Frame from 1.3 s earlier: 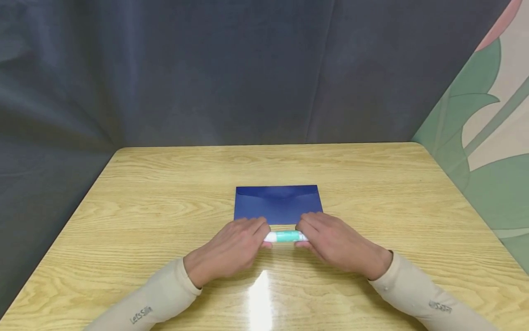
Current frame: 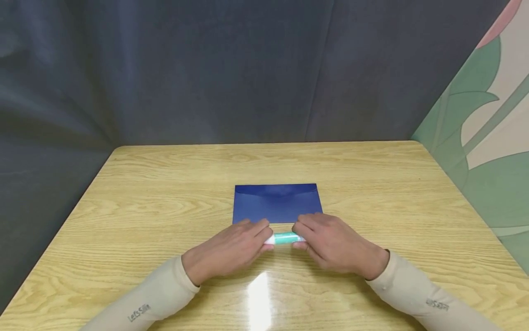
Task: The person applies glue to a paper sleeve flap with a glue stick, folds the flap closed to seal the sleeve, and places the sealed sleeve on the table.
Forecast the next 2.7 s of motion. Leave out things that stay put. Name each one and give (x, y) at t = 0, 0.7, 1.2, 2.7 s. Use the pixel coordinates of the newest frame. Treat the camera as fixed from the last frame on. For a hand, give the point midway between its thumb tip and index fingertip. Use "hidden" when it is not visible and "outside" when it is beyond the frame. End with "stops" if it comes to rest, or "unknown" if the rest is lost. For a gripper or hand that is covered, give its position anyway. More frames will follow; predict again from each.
teal and white glue stick: (286, 238) (285, 236) (287, 230) (326, 202)
left hand: (273, 247) (273, 244) (274, 237) (264, 238)
right hand: (301, 242) (296, 238) (298, 234) (328, 211)

